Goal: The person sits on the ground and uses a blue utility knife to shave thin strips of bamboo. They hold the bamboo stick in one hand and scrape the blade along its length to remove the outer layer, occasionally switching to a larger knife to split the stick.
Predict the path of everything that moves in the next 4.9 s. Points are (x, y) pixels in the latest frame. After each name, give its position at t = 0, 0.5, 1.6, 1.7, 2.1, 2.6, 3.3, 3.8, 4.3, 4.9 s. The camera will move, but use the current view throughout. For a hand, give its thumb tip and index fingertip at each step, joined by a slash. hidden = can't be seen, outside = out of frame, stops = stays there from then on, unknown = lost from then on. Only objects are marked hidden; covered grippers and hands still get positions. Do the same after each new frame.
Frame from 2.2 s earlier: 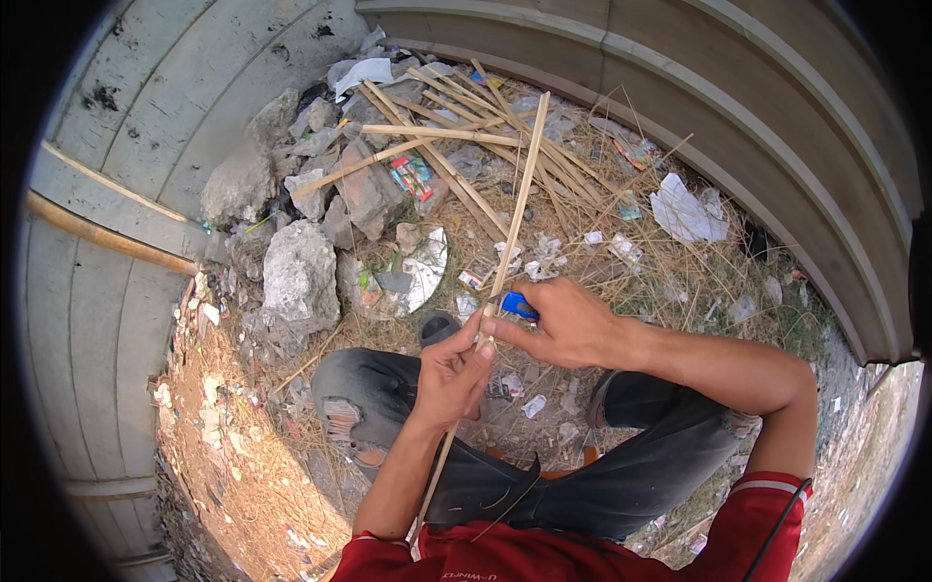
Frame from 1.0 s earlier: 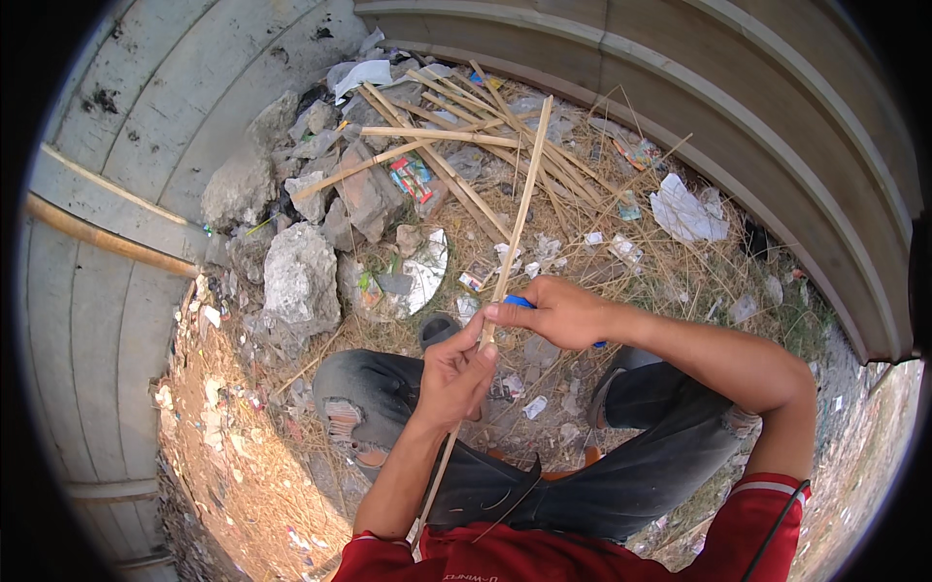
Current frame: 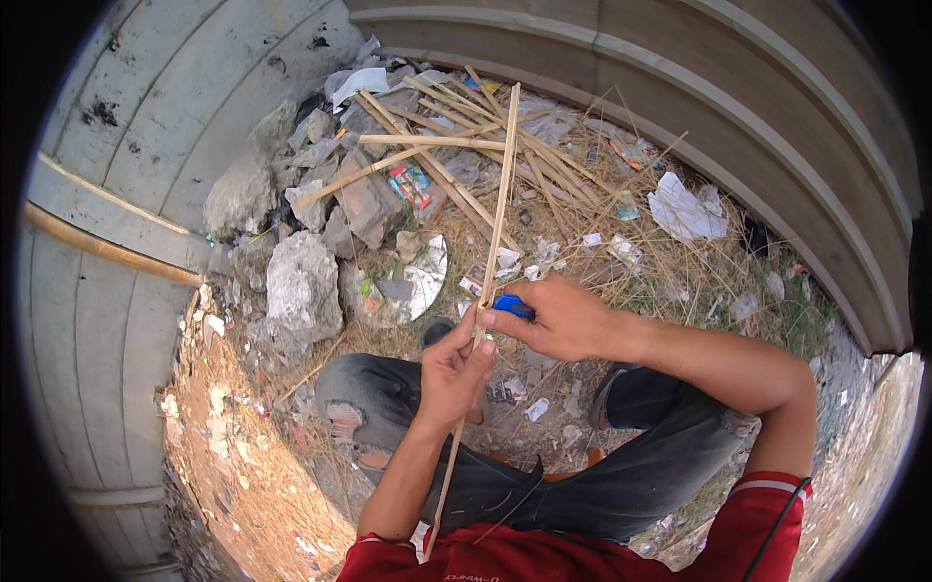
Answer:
long bamboo strip: (486, 292) (489, 300) (493, 295) (490, 292) (482, 297) (485, 306) (495, 324) (513, 330) (502, 318) (188, 247)
blue utility knife: (517, 307) (542, 322) (531, 263) (526, 262) (519, 264) (519, 295) (534, 281) (690, 149) (588, 203) (520, 287)
left hand: (492, 346)/(480, 306) (494, 353)/(484, 305) (489, 342)/(486, 309) (483, 340)/(488, 310) (478, 340)/(487, 317) (487, 338)/(485, 308) (496, 359)/(489, 327) (498, 379)/(503, 351) (494, 357)/(508, 332) (160, 310)/(168, 256)
right hand: (489, 321)/(527, 325) (498, 330)/(555, 343) (503, 289)/(520, 294) (496, 289)/(509, 293) (488, 291)/(505, 293) (509, 310)/(529, 290) (522, 296)/(541, 288) (678, 145)/(689, 164) (550, 211)/(560, 213) (476, 310)/(492, 312)

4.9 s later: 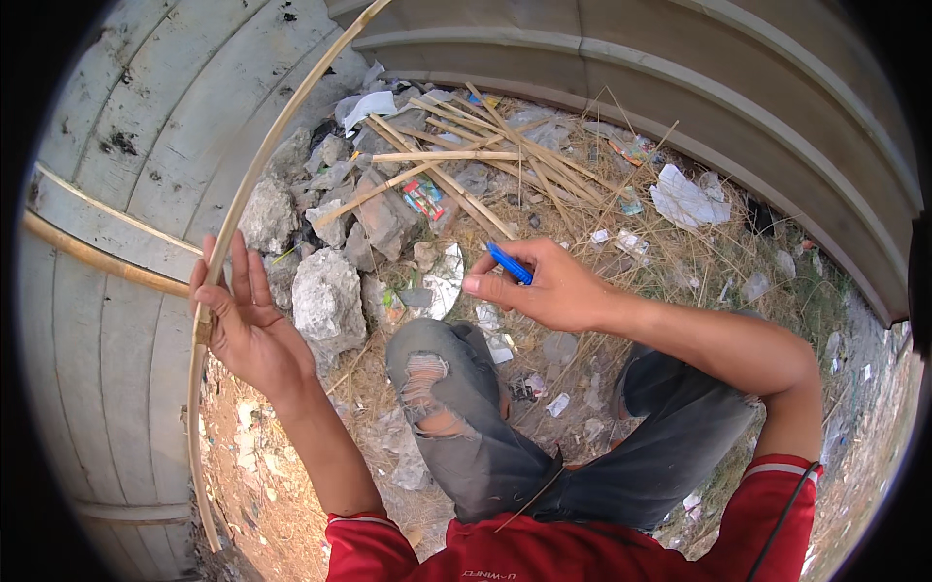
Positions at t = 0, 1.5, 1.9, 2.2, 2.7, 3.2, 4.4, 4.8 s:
long bamboo strip: (223, 244) (498, 232) (492, 225) (488, 229) (480, 223) (483, 213) (510, 216) (498, 218)
blue utility knife: (510, 265) (525, 280) (516, 272) (515, 277) (519, 288) (524, 299) (532, 285) (513, 297)
left hand: (197, 294)/(203, 254) (507, 309)/(519, 324) (505, 302)/(513, 300) (501, 284)/(508, 286) (508, 288)/(510, 287) (492, 292)/(498, 316) (508, 309)/(508, 303) (511, 314)/(495, 300)
right hand: (471, 285)/(489, 291) (539, 271)/(546, 272) (532, 268)/(539, 269) (532, 281)/(536, 279) (528, 309)/(528, 296) (515, 305)/(514, 318) (527, 287)/(560, 304) (508, 299)/(530, 326)

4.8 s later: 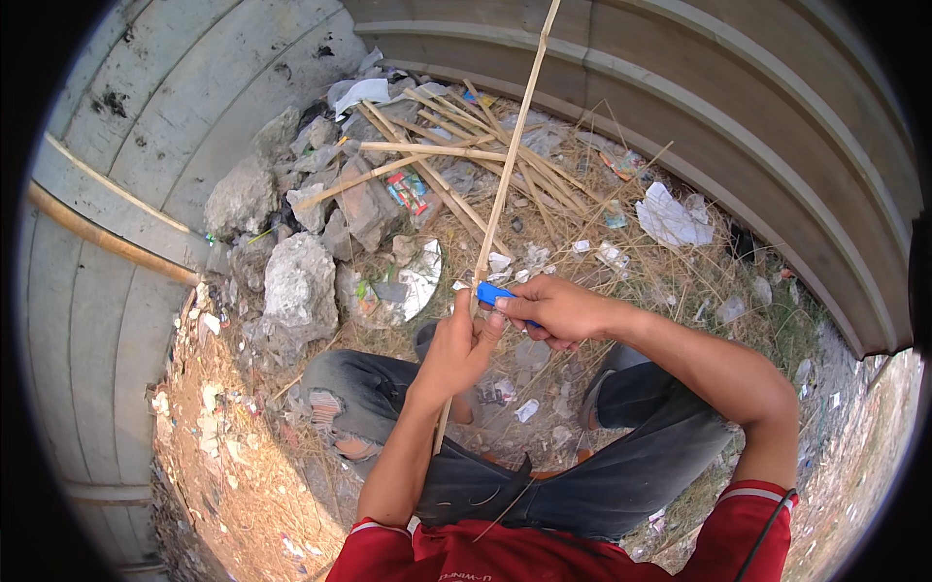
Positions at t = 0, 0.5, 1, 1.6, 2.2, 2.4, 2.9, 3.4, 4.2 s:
long bamboo strip: (495, 218) (481, 217) (479, 220) (513, 222) (501, 216) (506, 215) (477, 198) (442, 209) (419, 219)
blue utility knife: (504, 300) (517, 287) (500, 291) (535, 318) (503, 314) (505, 312) (546, 327) (527, 249) (538, 217)
left hand: (500, 316)/(483, 301) (486, 301)/(484, 309) (478, 298)/(480, 310) (503, 314)/(501, 335) (495, 320)/(487, 341) (496, 319)/(493, 339) (472, 312)/(474, 347) (461, 282)/(474, 314) (451, 286)/(462, 316)
right hand: (499, 301)/(517, 330) (533, 306)/(528, 277) (536, 300)/(522, 272) (515, 325)/(527, 340) (493, 323)/(508, 347) (496, 323)/(508, 342) (521, 321)/(550, 350) (532, 268)/(512, 241) (559, 226)/(527, 203)

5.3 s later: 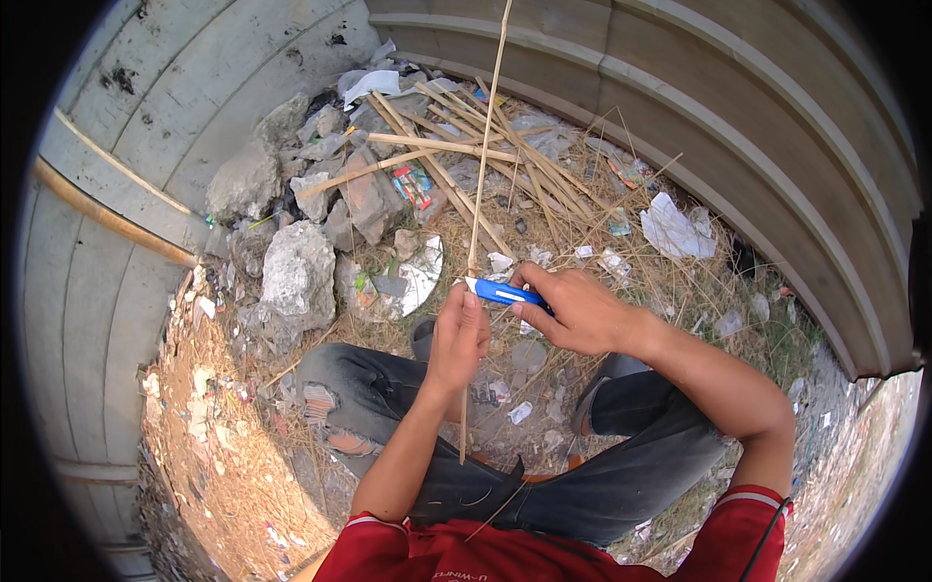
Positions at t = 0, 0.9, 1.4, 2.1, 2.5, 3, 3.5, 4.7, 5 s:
long bamboo strip: (476, 221) (481, 220) (465, 220) (546, 227) (487, 230) (484, 230) (479, 228) (515, 220) (506, 218)
blue utility knife: (513, 297) (507, 300) (501, 303) (561, 228) (524, 309) (510, 307) (504, 300) (551, 316) (527, 310)
left hand: (468, 291)/(482, 307) (492, 295)/(481, 312) (474, 299)/(483, 306) (511, 309)/(528, 299) (468, 293)/(491, 269) (501, 311)/(482, 267) (501, 303)/(483, 270) (512, 304)/(509, 278) (506, 303)/(501, 284)
right hand: (521, 309)/(526, 288) (506, 313)/(519, 293) (502, 319)/(511, 299) (525, 251)/(535, 238) (539, 321)/(551, 316) (530, 317)/(543, 313) (529, 306)/(543, 292) (527, 319)/(526, 329) (512, 324)/(502, 322)

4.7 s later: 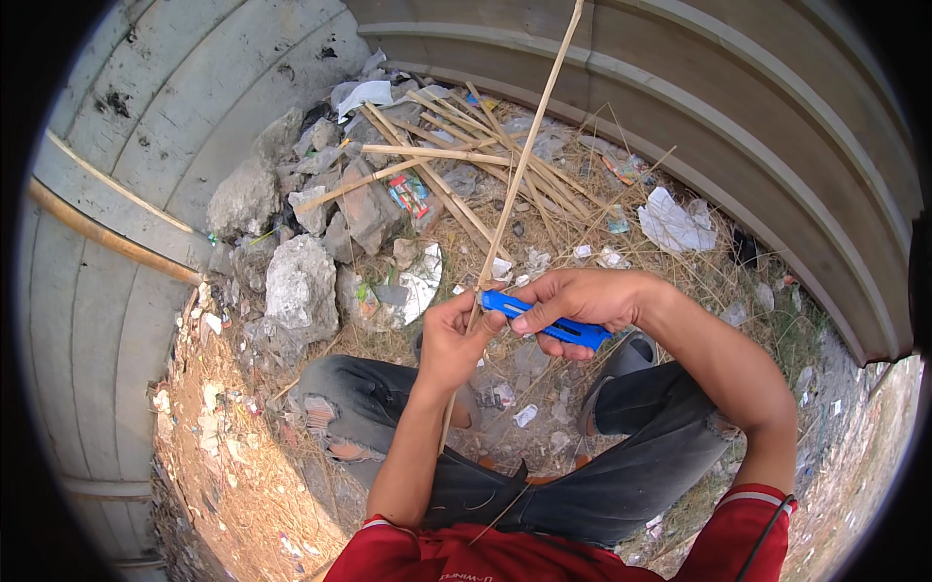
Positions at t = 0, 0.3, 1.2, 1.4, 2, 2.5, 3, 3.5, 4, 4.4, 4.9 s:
long bamboo strip: (502, 226) (495, 224) (471, 221) (492, 227) (433, 294) (433, 207) (427, 167) (439, 119) (459, 95) (482, 106) (461, 103)
blue utility knife: (542, 320) (518, 316) (496, 307) (518, 300) (507, 278) (644, 172) hidden hidden hidden hidden hidden
large dark machete: hidden hidden hidden hidden hidden hidden hidden hidden (831, 280) (560, 220) (530, 272)
left hand: (503, 310)/(500, 284) (498, 309)/(493, 289) (479, 300)/(487, 292) (484, 306)/(498, 304) (392, 301)/(455, 277) (324, 208)/(316, 188) (379, 128)/(378, 118) (430, 59)/(425, 54) (458, 53)/(454, 49) (478, 53)/(473, 48) (457, 57)/(450, 55)
right hand: (517, 324)/(518, 334) (504, 330)/(495, 328) (491, 318)/(480, 314) (523, 323)/(530, 317) (526, 282)/(512, 271) (620, 198)/(623, 172) (668, 422)/(686, 419) (679, 450)/(684, 451) (810, 334)/(811, 325) (576, 340)/(605, 266) (555, 347)/(574, 285)

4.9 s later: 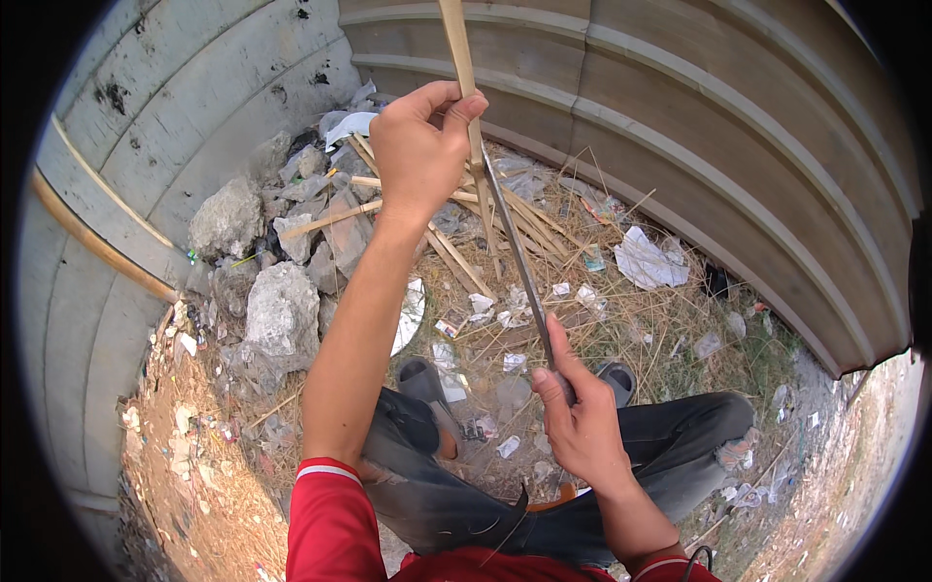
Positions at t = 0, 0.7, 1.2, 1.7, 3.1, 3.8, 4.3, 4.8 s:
long bamboo strip: (475, 145) (465, 146) (452, 134) (440, 132) (436, 124) (442, 120) (456, 124) (445, 127)
large dark machete: (534, 303) (531, 312) (542, 309) (525, 313) (526, 292) (526, 291) (532, 278) (527, 291)
left hand: (476, 101)/(468, 98) (469, 100)/(468, 100) (455, 103)/(456, 105) (448, 98)/(442, 104) (454, 133)/(440, 123) (444, 129)/(439, 108) (449, 129)/(449, 110) (437, 129)/(437, 108)
right hand: (559, 369)/(573, 314) (549, 371)/(554, 325) (572, 359)/(576, 317) (549, 360)/(560, 314) (539, 381)/(548, 329) (550, 391)/(560, 331) (571, 367)/(582, 306) (547, 378)/(559, 318)

